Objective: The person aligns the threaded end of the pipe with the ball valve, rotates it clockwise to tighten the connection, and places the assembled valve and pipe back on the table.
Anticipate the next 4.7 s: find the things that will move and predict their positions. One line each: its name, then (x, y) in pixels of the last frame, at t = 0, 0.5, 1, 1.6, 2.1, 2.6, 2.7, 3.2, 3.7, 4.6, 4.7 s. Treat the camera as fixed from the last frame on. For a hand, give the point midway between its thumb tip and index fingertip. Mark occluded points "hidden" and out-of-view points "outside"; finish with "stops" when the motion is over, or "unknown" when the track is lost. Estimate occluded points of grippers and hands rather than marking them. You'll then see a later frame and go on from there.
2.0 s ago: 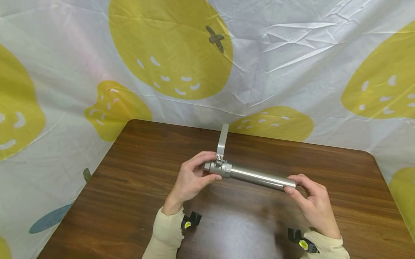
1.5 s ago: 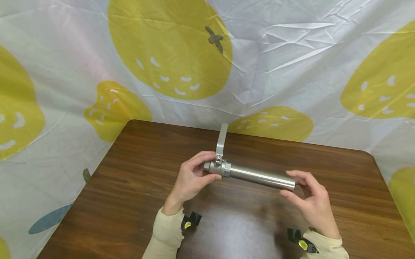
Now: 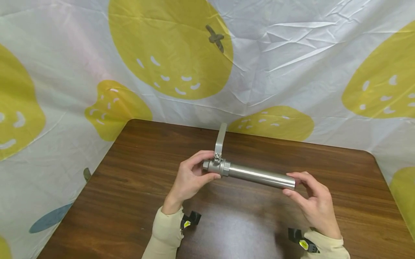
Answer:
steel ball valve with lever handle: (217, 166) (217, 166) (218, 167) (217, 166) (216, 166) (217, 167) (217, 167) (217, 167) (217, 167) (220, 176) (220, 178)
stainless steel pipe: (262, 177) (262, 177) (263, 177) (262, 177) (261, 177) (262, 177) (262, 177) (261, 177) (261, 177) (257, 184) (256, 187)
left hand: (219, 165) (220, 165) (220, 166) (219, 165) (220, 165) (220, 166) (220, 166) (219, 165) (219, 166) (222, 173) (222, 175)
right hand: (283, 180) (283, 180) (284, 178) (282, 182) (281, 180) (281, 179) (281, 179) (279, 179) (279, 179) (272, 185) (272, 187)

